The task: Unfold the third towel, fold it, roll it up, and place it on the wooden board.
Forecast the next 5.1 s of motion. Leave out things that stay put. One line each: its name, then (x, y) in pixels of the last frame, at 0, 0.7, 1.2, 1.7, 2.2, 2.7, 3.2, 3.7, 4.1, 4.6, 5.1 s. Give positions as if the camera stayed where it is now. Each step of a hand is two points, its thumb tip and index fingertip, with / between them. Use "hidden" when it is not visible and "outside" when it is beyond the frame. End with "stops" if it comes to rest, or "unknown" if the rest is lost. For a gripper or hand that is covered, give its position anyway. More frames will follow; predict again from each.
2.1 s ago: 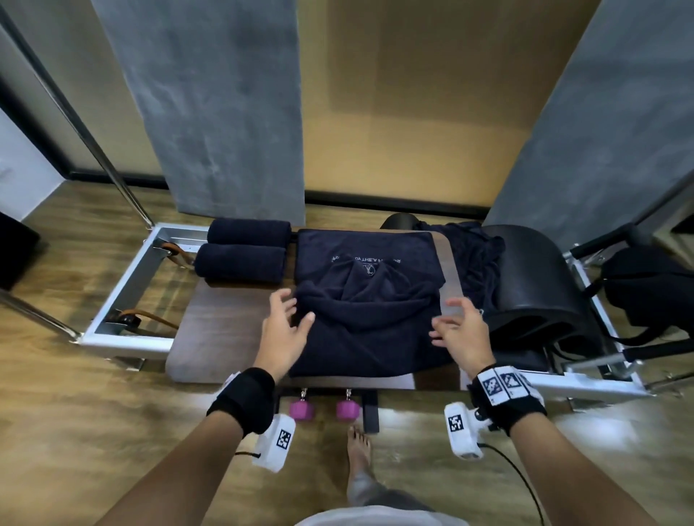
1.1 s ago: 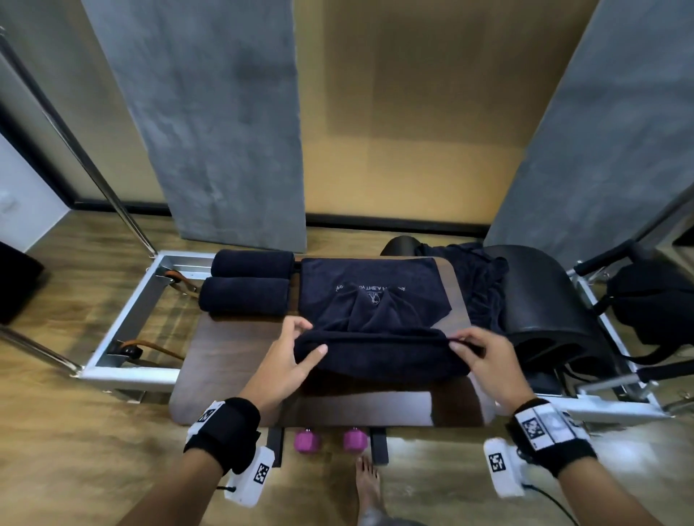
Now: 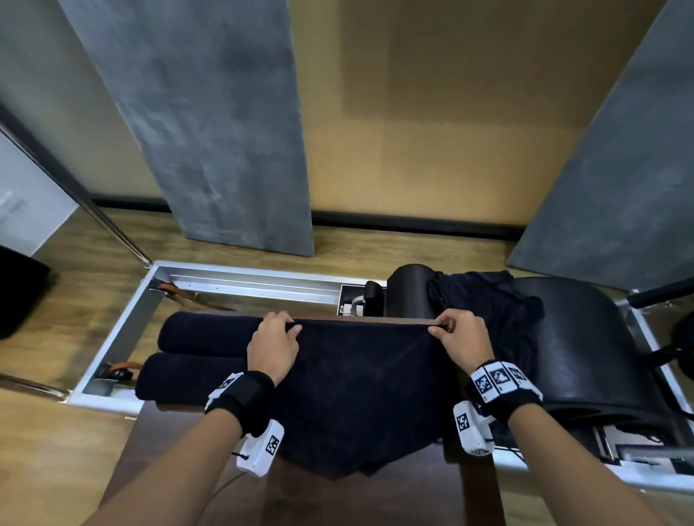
dark navy towel with white logo: (363, 393) (367, 397) (370, 428) (360, 517) outside outside (334, 452) (337, 491) (346, 484) (356, 458) (358, 449)
left hand: (298, 326)/(292, 330) (294, 329)/(291, 330) (261, 353)/(247, 346) (172, 415)/(148, 427) (103, 453)/(81, 478) (35, 503)/(22, 519) (117, 394)/(115, 403) (220, 504)/outside (306, 455)/(293, 462) (373, 433)/(372, 362) (372, 432)/(373, 361)
right hand: (430, 329)/(433, 328) (439, 342)/(450, 339) (497, 376)/(513, 380) (614, 451)/(628, 464) outside outside (591, 431)/(591, 449) outside (469, 460)/(465, 470) (441, 379)/(434, 378) (432, 359)/(439, 376)

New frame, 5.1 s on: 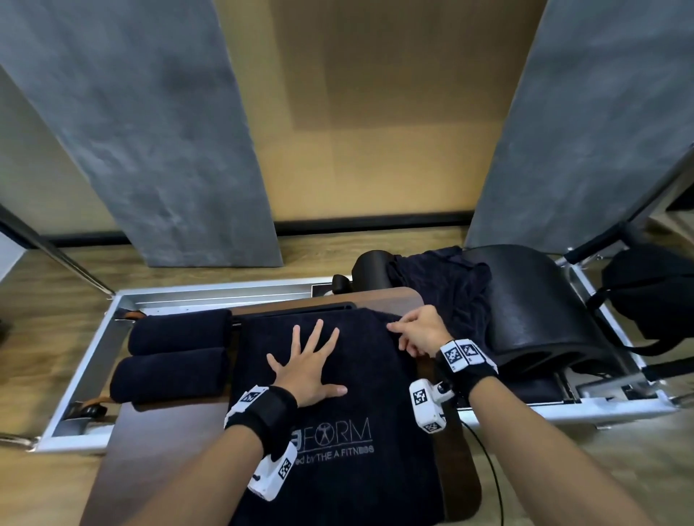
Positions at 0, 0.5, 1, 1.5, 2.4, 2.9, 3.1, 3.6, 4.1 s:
dark navy towel with white logo: (334, 412) (336, 409) (324, 417) (320, 439) (327, 415) (341, 401) (331, 403) (333, 413) (320, 439)
left hand: (345, 393)/(338, 332) (345, 391)/(335, 331) (310, 447)/(303, 426) outside/(270, 516) (254, 371)/(251, 376) (276, 358)/(271, 342) (320, 386)/(321, 388) (327, 432)/(325, 418) outside/(300, 467)
right hand: (390, 321)/(398, 335) (416, 307)/(418, 313) (383, 420)/(382, 415) outside/(386, 500) (412, 361)/(410, 357) (409, 337)/(407, 337) (382, 357)/(379, 358) (406, 412)/(402, 417) outside/(357, 520)

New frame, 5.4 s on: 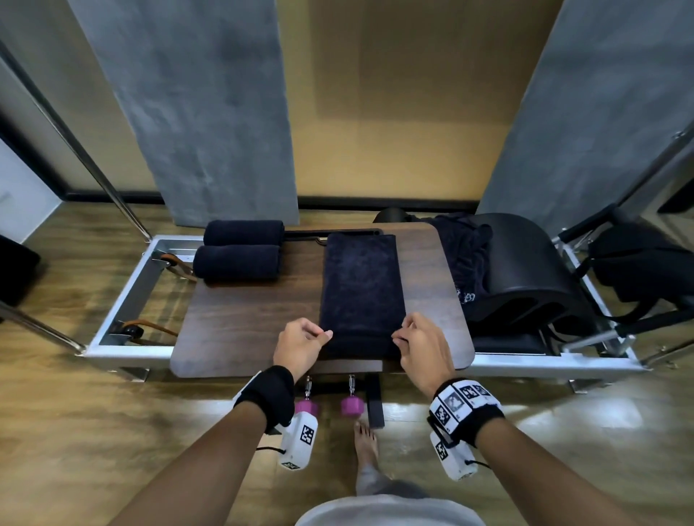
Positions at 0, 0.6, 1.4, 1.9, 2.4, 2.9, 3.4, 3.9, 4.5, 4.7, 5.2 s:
dark navy towel with white logo: (362, 295) (363, 295) (363, 283) (361, 274) (359, 268) (362, 261) (360, 254) (368, 243) (378, 236) (376, 238) (339, 257)
left hand: (331, 332)/(321, 338) (337, 323)/(327, 323) (346, 313)/(350, 310) (346, 301)/(348, 291) (342, 278)/(340, 272) (341, 264)/(340, 271) (339, 253)/(339, 238) (346, 225)/(326, 236) (357, 217)/(341, 234) (354, 221)/(339, 234) (314, 249)/(304, 248)
right hand: (401, 341)/(394, 340) (387, 345)/(376, 337) (373, 322)/(364, 307) (376, 293)/(369, 286) (371, 286)/(367, 277) (359, 282)/(368, 265) (369, 247)/(370, 249) (382, 227)/(399, 241) (391, 226)/(405, 236) (395, 232)/(403, 239) (368, 245)/(366, 254)

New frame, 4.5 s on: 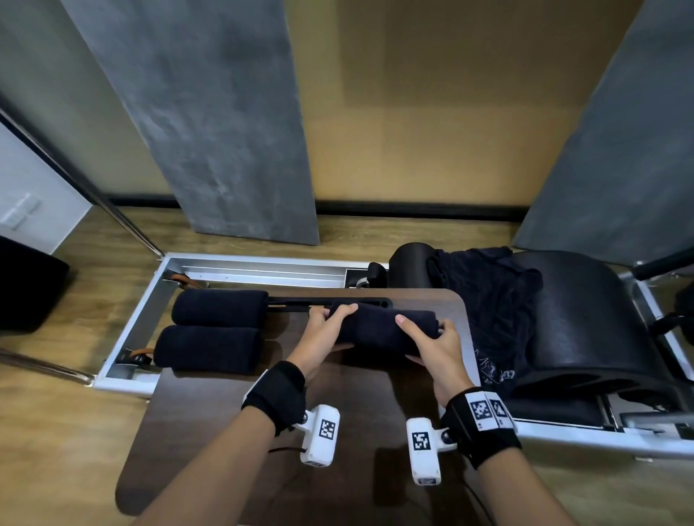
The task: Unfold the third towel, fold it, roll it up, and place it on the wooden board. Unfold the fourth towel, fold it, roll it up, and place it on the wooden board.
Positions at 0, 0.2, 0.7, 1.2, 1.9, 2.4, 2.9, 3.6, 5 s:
dark navy towel with white logo: (382, 330) (380, 335) (337, 366) (231, 409) (217, 387) (215, 387) (216, 386) (209, 387) (198, 387)
left hand: (354, 304)/(338, 314) (348, 313)/(334, 317) (292, 357)/(284, 344) (173, 399)/(162, 389) (151, 374)/(156, 377) (150, 374)/(152, 388) (176, 378)/(154, 382) (138, 386)/(138, 386) (474, 339)/(472, 351)
right hand: (399, 319)/(420, 324) (404, 331)/(417, 332) (361, 368)/(362, 366) (243, 412)/(261, 393) (227, 388)/(246, 384) (227, 381)/(241, 398) (207, 378)/(246, 386) (221, 394)/(244, 388) (551, 343)/(540, 347)

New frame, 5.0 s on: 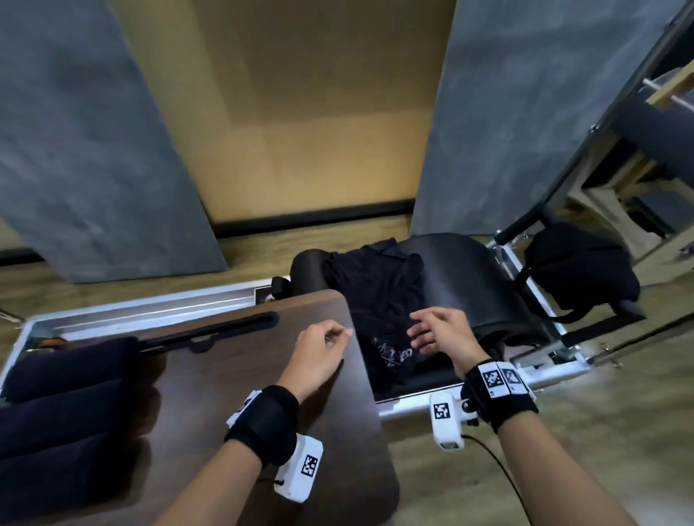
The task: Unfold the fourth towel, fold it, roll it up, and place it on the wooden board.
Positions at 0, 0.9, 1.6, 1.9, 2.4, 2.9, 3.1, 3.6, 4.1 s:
dark navy towel with white logo: (382, 312) (397, 291) (485, 323) outside outside outside outside outside outside
left hand: (349, 331)/(350, 343) (376, 297)/(381, 303) (480, 284)/(460, 265) (515, 376)/(517, 365) outside outside outside outside outside
right hand: (418, 317)/(412, 323) (411, 300)/(411, 302) (521, 234)/(509, 242) (611, 383)/(589, 389) outside outside outside outside (354, 413)/(355, 411)

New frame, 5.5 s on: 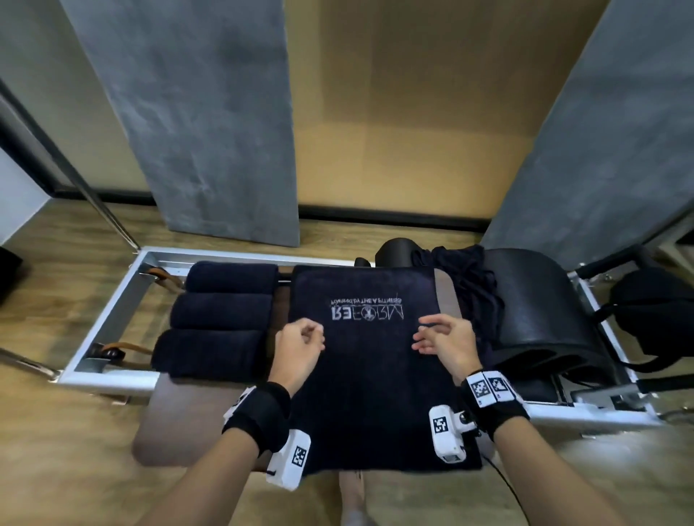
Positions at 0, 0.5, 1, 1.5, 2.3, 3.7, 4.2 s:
dark navy towel with white logo: (371, 367) (368, 390) (371, 388) (372, 375) (363, 357) (371, 315) (365, 318)
left hand: (316, 324)/(321, 327) (305, 432)/(297, 436) (318, 356)/(316, 364) (321, 353)/(315, 348) (314, 409)/(310, 395) (299, 268)/(304, 265) (304, 266)/(304, 272)
right hand: (426, 328)/(423, 323) (444, 440)/(453, 440) (426, 360)/(430, 367) (420, 344)/(427, 342) (433, 404)/(434, 390) (445, 264)/(443, 261) (425, 276)/(426, 273)

